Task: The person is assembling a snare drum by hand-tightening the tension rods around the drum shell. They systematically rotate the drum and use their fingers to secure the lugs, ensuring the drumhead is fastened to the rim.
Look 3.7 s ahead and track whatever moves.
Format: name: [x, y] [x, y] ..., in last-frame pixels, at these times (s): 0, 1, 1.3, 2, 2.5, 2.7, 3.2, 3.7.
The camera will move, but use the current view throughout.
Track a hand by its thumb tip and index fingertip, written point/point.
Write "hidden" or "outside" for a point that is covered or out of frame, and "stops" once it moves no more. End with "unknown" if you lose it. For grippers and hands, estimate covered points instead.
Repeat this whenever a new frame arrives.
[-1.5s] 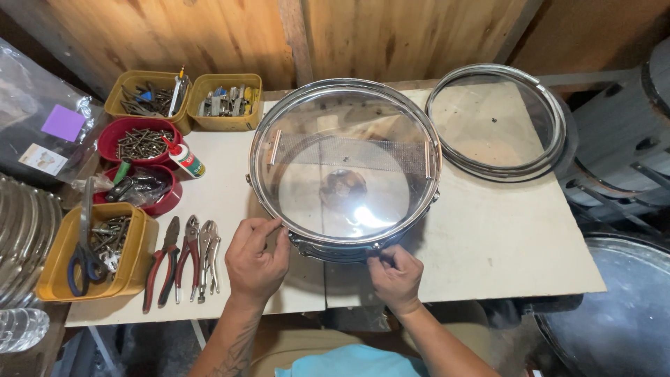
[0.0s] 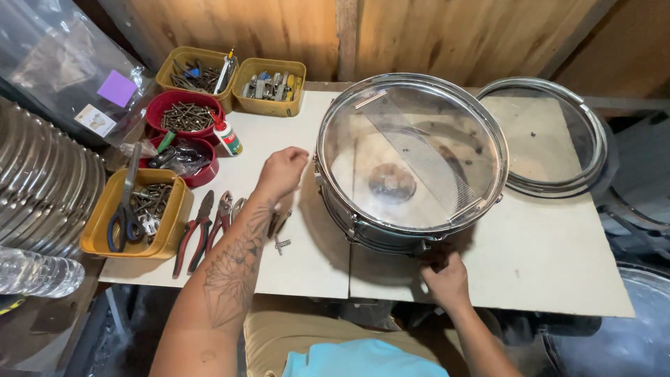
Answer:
metal tension rod: hidden [297, 208] [365, 220] [429, 234] hidden hidden hidden [429, 243]
left hand: [310, 160]/[313, 155] [290, 198]/[292, 188] [360, 213]/[358, 202] [441, 234]/[441, 230] [431, 247]/[430, 238] [435, 241]/[429, 240] [433, 238]/[432, 238] [415, 226]/[414, 218]
right hand: [421, 265]/[435, 259] [441, 262]/[443, 255] [432, 259]/[439, 250] [434, 260]/[441, 255] [428, 253]/[433, 249] [424, 246]/[428, 247] [421, 247]/[428, 253] [428, 249]/[432, 255]

